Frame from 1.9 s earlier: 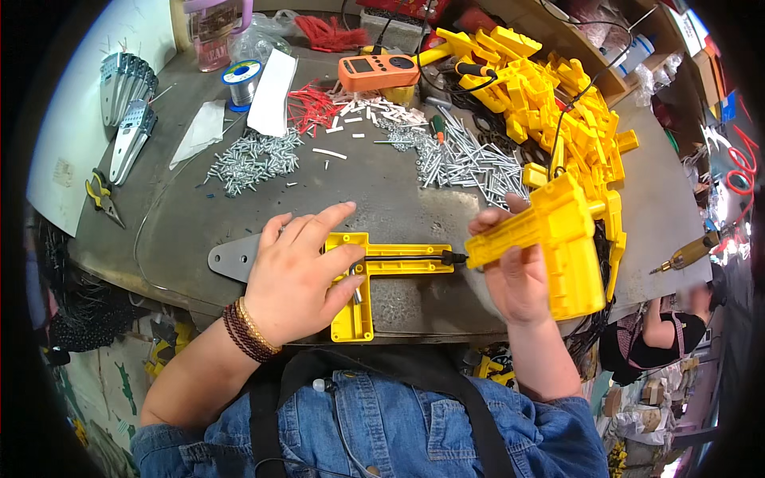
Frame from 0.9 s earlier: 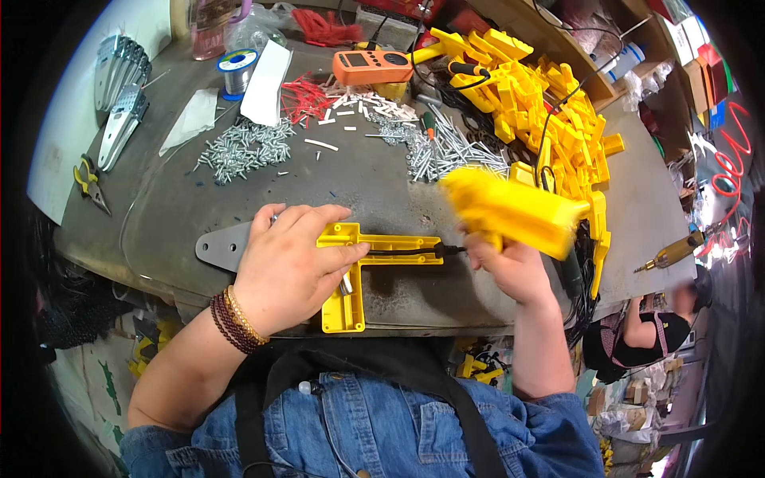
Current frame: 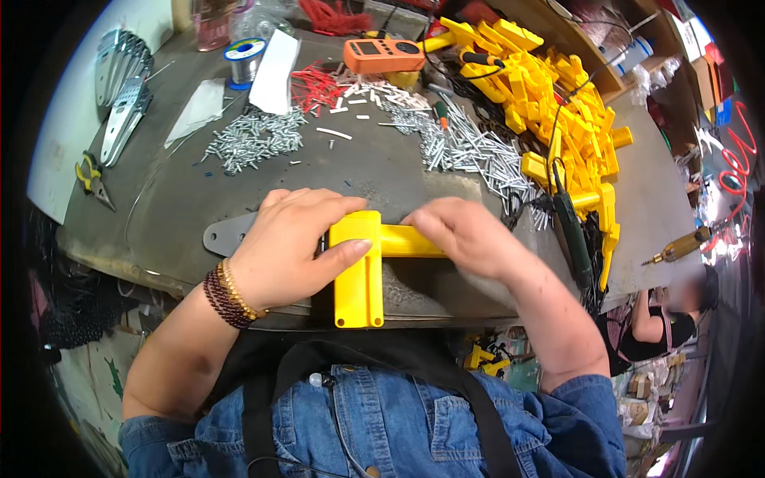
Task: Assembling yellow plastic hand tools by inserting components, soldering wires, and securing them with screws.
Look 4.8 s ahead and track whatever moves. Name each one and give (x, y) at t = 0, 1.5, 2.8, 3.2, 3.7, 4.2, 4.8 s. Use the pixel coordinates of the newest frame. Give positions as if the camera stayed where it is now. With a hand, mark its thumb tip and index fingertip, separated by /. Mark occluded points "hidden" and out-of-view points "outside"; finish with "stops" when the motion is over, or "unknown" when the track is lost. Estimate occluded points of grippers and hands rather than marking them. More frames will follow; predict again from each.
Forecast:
yellow tool body with metal heating plate: (327, 244) (322, 241) (316, 256) (309, 249) (302, 234) stops
yellow plastic housing cover: (365, 253) (362, 248) (359, 256) (349, 252) (342, 245) stops
long silver bolt: hidden (389, 122) hidden hidden (363, 210) stops
long silver bolt: hidden (418, 277) (371, 243) stops
left hand: (358, 250)/(357, 207) (367, 135)/(364, 132) (405, 220)/(424, 211) (385, 212)/(374, 203) (281, 169)/(279, 154) (306, 261)/(313, 248) (319, 329)/(318, 318)
right hand: (411, 222)/(413, 230) (428, 299)/(426, 281) (437, 256)/(442, 227) (411, 253)/(417, 216) (348, 161)/(348, 147) (381, 221)/(367, 213) (377, 233)/(366, 217)

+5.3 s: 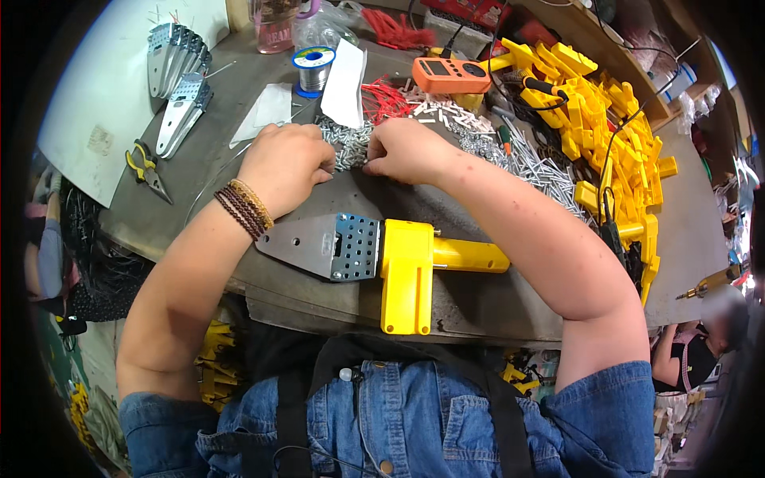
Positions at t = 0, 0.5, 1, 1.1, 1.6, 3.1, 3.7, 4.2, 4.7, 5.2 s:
white sheet of green stickers: (345, 84) (345, 84) (345, 84) (345, 84) (345, 84) (346, 62) (399, 176) (412, 282) (406, 267) (409, 268)
left hand: (322, 175)/(320, 165) (413, 216)/(405, 209) (407, 215)/(392, 210) (409, 196)/(395, 188) (475, 212)/(476, 206) (378, 104)/(366, 86) (391, 140)/(412, 107) (464, 353)/(496, 204) (460, 280)/(462, 243) (468, 290)/(472, 265)
right hand: (370, 172)/(379, 164) (405, 177)/(407, 168) (461, 193)/(461, 180) (479, 214)/(483, 202) (478, 275)/(492, 268) (506, 265)/(520, 261) (489, 257)/(514, 228) (519, 275)/(499, 257) (492, 294)/(510, 270) (490, 297)/(505, 289)

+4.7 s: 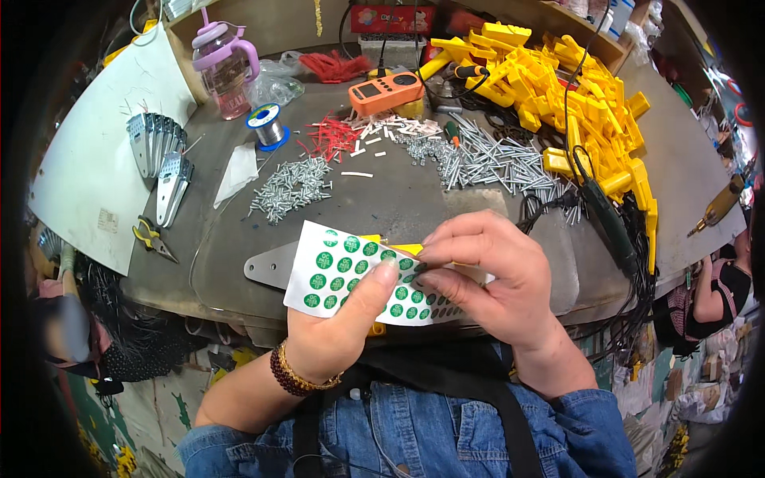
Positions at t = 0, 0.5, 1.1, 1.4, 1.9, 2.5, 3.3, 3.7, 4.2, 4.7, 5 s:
yellow tool body with metal heating plate: (277, 265) (277, 265) (277, 265) (277, 265) (327, 267) (332, 256) (335, 257) (334, 258) (335, 257) stops
yellow plastic housing cover: (394, 247) (394, 247) (394, 247) (394, 247) (391, 271) (390, 284) (392, 282) (390, 283) (391, 286) (395, 291) (397, 291)
white sheet of green stickers: (371, 277) (375, 278) (388, 285) (387, 285) (274, 140) stops
dark green electric screwdriver: (607, 225) (607, 225) (607, 225) (607, 225) (607, 225) (601, 210) (560, 208) (504, 169) (470, 151) (464, 142) (458, 147)
left hand: (386, 274)/(384, 241) (392, 281)/(393, 258) (391, 285)/(392, 267) (391, 285)/(390, 264) (401, 251)/(389, 217) (439, 282)/(438, 248) (437, 261)/(433, 232) (435, 266)/(430, 240) stops
right hand: (427, 281)/(430, 254) (432, 285)/(430, 273) (425, 280)/(429, 269) (425, 281)/(426, 269) (389, 350)/(380, 341) (605, 226)/(616, 209) (545, 245)/(548, 182) (490, 198)/(493, 158) (491, 194)/(447, 139) (517, 158)/(481, 121) (500, 158)/(475, 134)

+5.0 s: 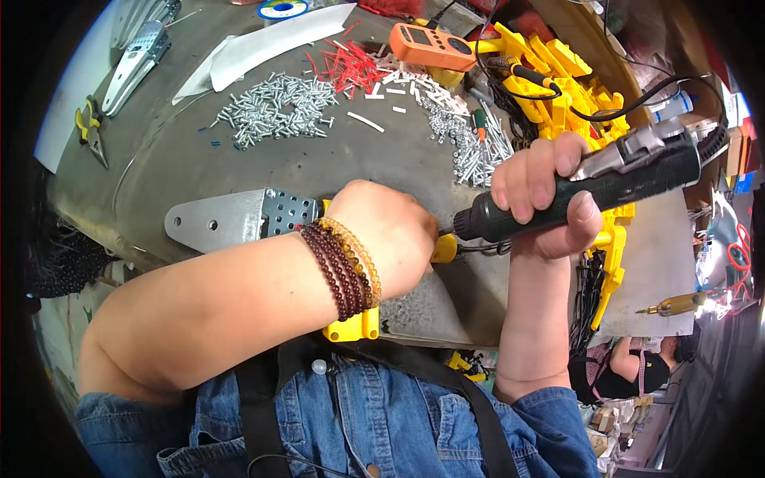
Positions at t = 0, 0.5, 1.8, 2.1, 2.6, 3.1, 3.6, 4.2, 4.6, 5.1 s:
yellow tool body with metal heating plate: (316, 217) (331, 199) (337, 193) (334, 220) (340, 257) (344, 250) (325, 255) (325, 258) (347, 261) (323, 253)
yellow plastic housing cover: (363, 275) (384, 268) (385, 272) (404, 286) (386, 272) (383, 272) (366, 275) (363, 277) (381, 284) (363, 273)
dark green electric screwdriver: (583, 189) (628, 332) (558, 342) (656, 386) (535, 79) (580, 159) (535, 284) (516, 284) (517, 300) (525, 300)
long silver bolt: hidden hidden hidden hidden hidden hidden (395, 236) (396, 239) (416, 248) (397, 237)
left hand: (422, 270)/(422, 231) (433, 236)/(413, 219) (425, 221)/(415, 216) (419, 242)/(407, 222) (381, 250)/(355, 225) (344, 273)/(364, 218) (320, 280)/(350, 222) (320, 284)/(355, 226) (338, 283)/(373, 231) (408, 162)/(406, 149)
right hand: (591, 212)/(565, 164) (643, 417)/(633, 365) outside/(457, 389) (628, 475)/(603, 441) (506, 181)/(469, 105) (578, 240)/(510, 134) (591, 293)/(582, 260) (570, 297)/(558, 262) (575, 324)/(564, 291) (561, 324)/(555, 275)

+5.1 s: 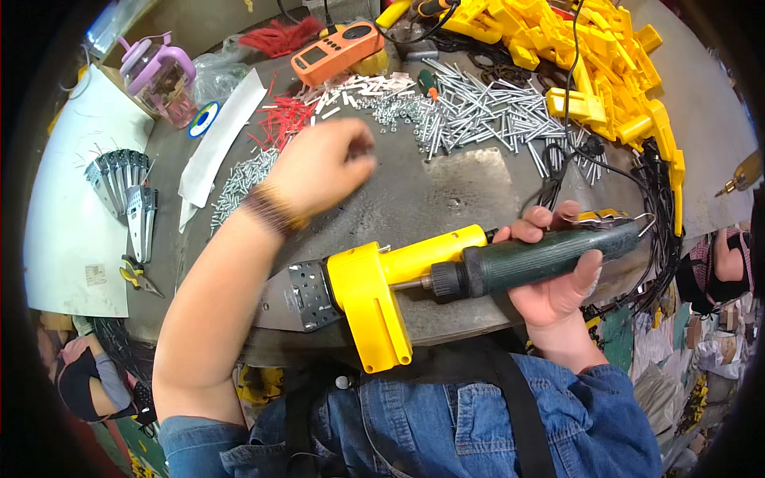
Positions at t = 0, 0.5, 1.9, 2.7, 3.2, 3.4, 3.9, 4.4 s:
dark green electric screwdriver: (540, 259) (538, 261) (533, 249) (533, 253) (533, 258) (541, 263) (551, 229) (535, 215)
long silver bolt: (385, 247) (385, 247) (393, 246) (392, 245) (395, 247) (396, 252) stops
left hand: (368, 171)/(365, 158) (359, 142)/(358, 136) (332, 317)/(320, 311) (334, 320)/(322, 307) (339, 316)/(327, 312) (338, 319)/(326, 315) (343, 317)/(321, 270) (341, 318)/(313, 259)
right hand: (604, 269)/(576, 208) (596, 266)/(571, 212) (604, 248)/(579, 211) (602, 253)/(578, 218) (604, 269)/(584, 223) (616, 285)/(596, 234) (624, 238)/(600, 173) (604, 210)/(580, 178)

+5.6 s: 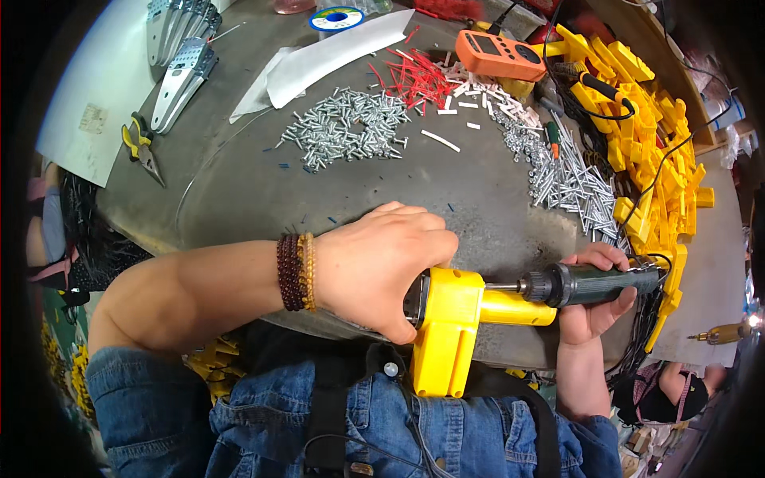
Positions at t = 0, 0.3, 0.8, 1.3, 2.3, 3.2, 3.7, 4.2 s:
yellow tool body with metal heating plate: (423, 299) (419, 304) (414, 304) (423, 285) (440, 283) (439, 286) (438, 286) (450, 316)
yellow plastic housing cover: (454, 317) (452, 320) (451, 321) (458, 304) (474, 301) (471, 306) (472, 306) (488, 329)
dark green electric screwdriver: (592, 284) (584, 280) (588, 275) (602, 288) (603, 287) (598, 287) (602, 289) (663, 307)
left hand: (408, 326)/(430, 271) (406, 331)/(429, 275) (405, 331)/(436, 274) (479, 216)/(483, 191) (418, 262)/(420, 255) (418, 274)/(425, 258) (422, 270)/(427, 261) (406, 344)/(441, 279)
right hand: (634, 299)/(627, 271) (631, 288)/(621, 263) (636, 294)/(629, 260) (637, 310)/(637, 259) (644, 309)/(642, 266) (644, 307)/(637, 272) (643, 324)/(648, 273) (676, 282)/(679, 274)

